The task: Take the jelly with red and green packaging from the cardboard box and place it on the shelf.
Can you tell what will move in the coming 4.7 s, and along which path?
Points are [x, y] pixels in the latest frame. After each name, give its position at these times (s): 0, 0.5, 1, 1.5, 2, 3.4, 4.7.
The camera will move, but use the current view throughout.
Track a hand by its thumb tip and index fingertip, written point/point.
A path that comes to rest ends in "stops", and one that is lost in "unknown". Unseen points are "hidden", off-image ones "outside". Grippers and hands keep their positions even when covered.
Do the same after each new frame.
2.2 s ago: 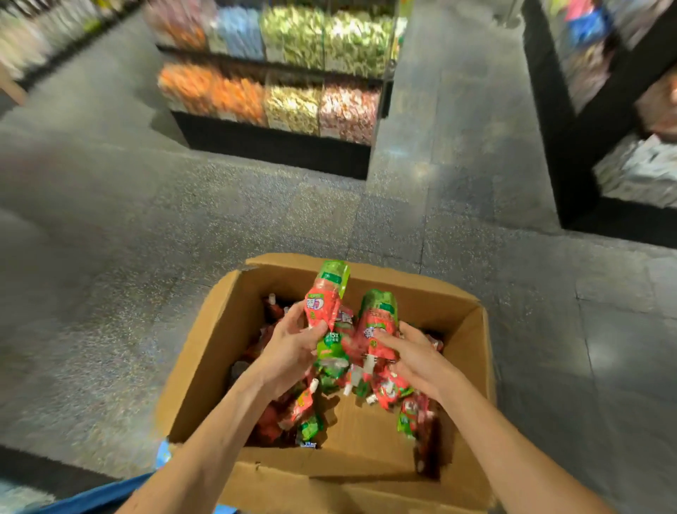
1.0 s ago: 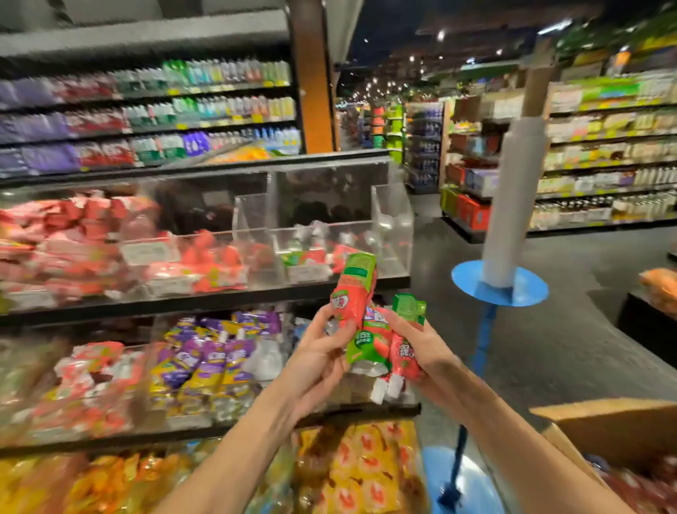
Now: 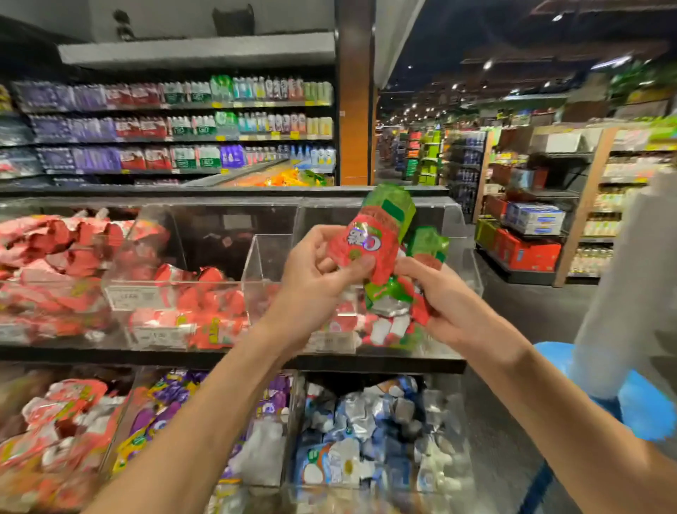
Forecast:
red and green jelly pouch: [372, 233] [391, 189] [365, 244] [387, 266] [383, 286] [382, 286] hidden
red and green jelly pouch: [389, 291] [403, 241] [412, 231] [428, 220] [420, 225] [406, 278] hidden
red and green jelly pouch: [423, 270] [432, 209] [445, 212] [463, 207] [455, 211] [470, 222] [346, 253]
red and green jelly pouch: hidden hidden hidden hidden hidden [483, 229] [399, 221]
left hand: [372, 263]/[358, 239] [406, 198]/[387, 182] [370, 234]/[368, 203] [378, 266]/[392, 253] [385, 284]/[385, 280] [416, 261]/[403, 262] [335, 244]/[340, 233]
right hand: [379, 265]/[378, 269] [394, 223]/[404, 211] [404, 224]/[432, 209] [420, 215]/[447, 203] [412, 219]/[439, 207] [448, 203]/[467, 202] [371, 221]/[382, 209]

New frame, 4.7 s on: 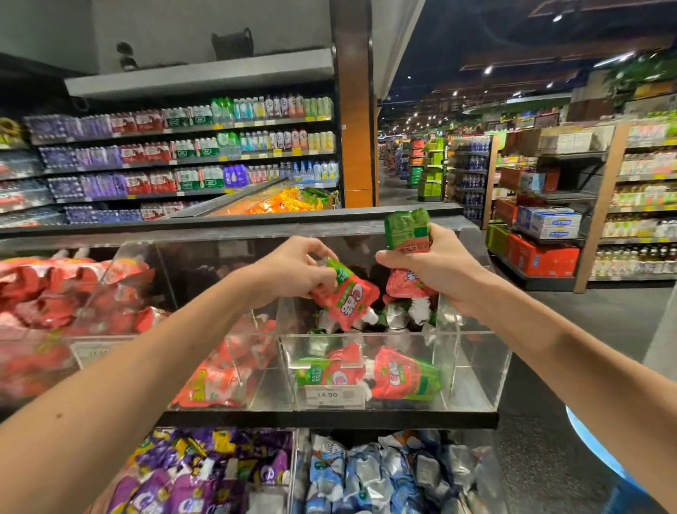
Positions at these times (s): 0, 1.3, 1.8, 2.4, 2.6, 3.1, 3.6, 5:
red and green jelly pouch: [347, 295] [333, 345] stops
red and green jelly pouch: [408, 256] [385, 308] [402, 355] [404, 367] stops
left hand: [334, 283]/[339, 268] [374, 289]/[366, 293] [369, 341]/[364, 340] [384, 301]/[379, 280] [572, 444]/[563, 393] outside outside outside
right hand: [374, 256]/[387, 240] [369, 331]/[366, 286] [385, 366]/[381, 337] [433, 327]/[425, 307] outside/[634, 473] unknown

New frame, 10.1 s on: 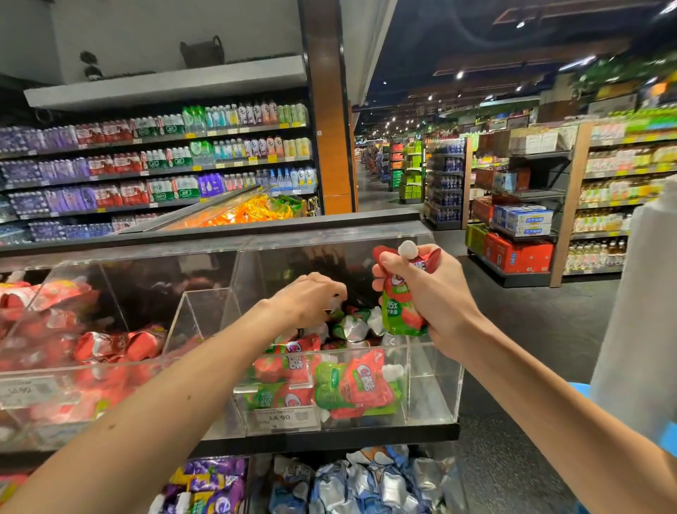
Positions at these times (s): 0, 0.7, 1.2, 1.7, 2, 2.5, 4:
red and green jelly pouch: [405, 291] [361, 279] [344, 341] [347, 355] stops
left hand: [320, 310]/[342, 297] [365, 303]/[366, 291] [336, 340]/[339, 325] [339, 335]/[335, 332] [368, 345]/[364, 340] outside outside
right hand: [379, 256]/[389, 257] [353, 223]/[352, 263] [364, 302]/[358, 308] [358, 316]/[358, 315] [410, 414]/[417, 391] unknown

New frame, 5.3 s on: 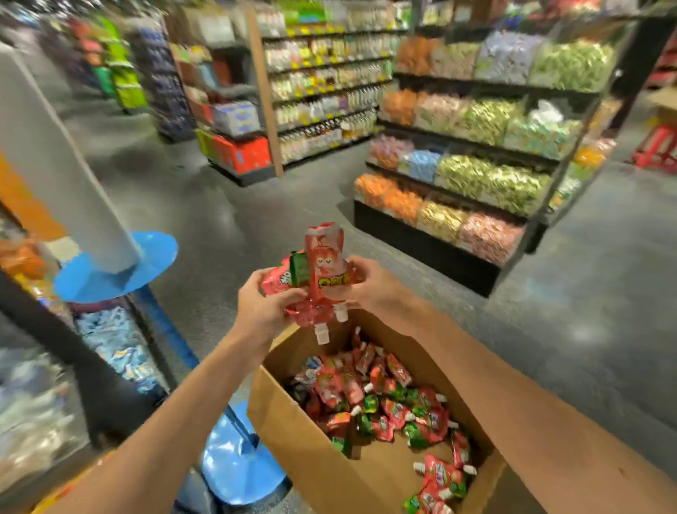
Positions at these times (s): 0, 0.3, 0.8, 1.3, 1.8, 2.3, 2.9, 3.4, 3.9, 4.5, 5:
red and green jelly pouch: [277, 281] [122, 302] outside outside outside outside outside outside outside stops
red and green jelly pouch: [305, 288] [177, 307] outside outside outside outside outside outside outside outside outside
red cartoon-face jelly pouch: [328, 265] [207, 266] outside outside outside outside outside outside outside outside outside
left hand: [306, 297]/[290, 276] [168, 318]/[150, 283] unknown
right hand: [318, 296]/[323, 276] [213, 310]/[211, 287] unknown

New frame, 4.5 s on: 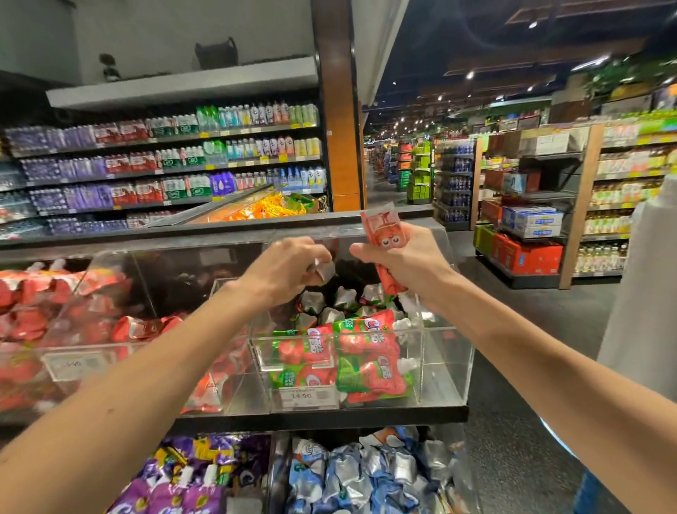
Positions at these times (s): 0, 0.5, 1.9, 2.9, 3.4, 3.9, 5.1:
red and green jelly pouch: [320, 271] [308, 292] hidden hidden hidden hidden hidden
red cartoon-face jelly pouch: [387, 248] [386, 259] [48, 484] [171, 305] [176, 322] [174, 329] hidden
left hand: [314, 277]/[328, 263] [287, 275]/[304, 267] [52, 450]/[69, 454] [174, 309]/[179, 302] [159, 326]/[161, 320] [150, 324]/[178, 311] unknown
right hand: [353, 248]/[368, 250] [350, 259]/[368, 262] outside/[50, 476] [176, 296]/[180, 292] [194, 306]/[183, 310] [167, 328]/[189, 325] unknown

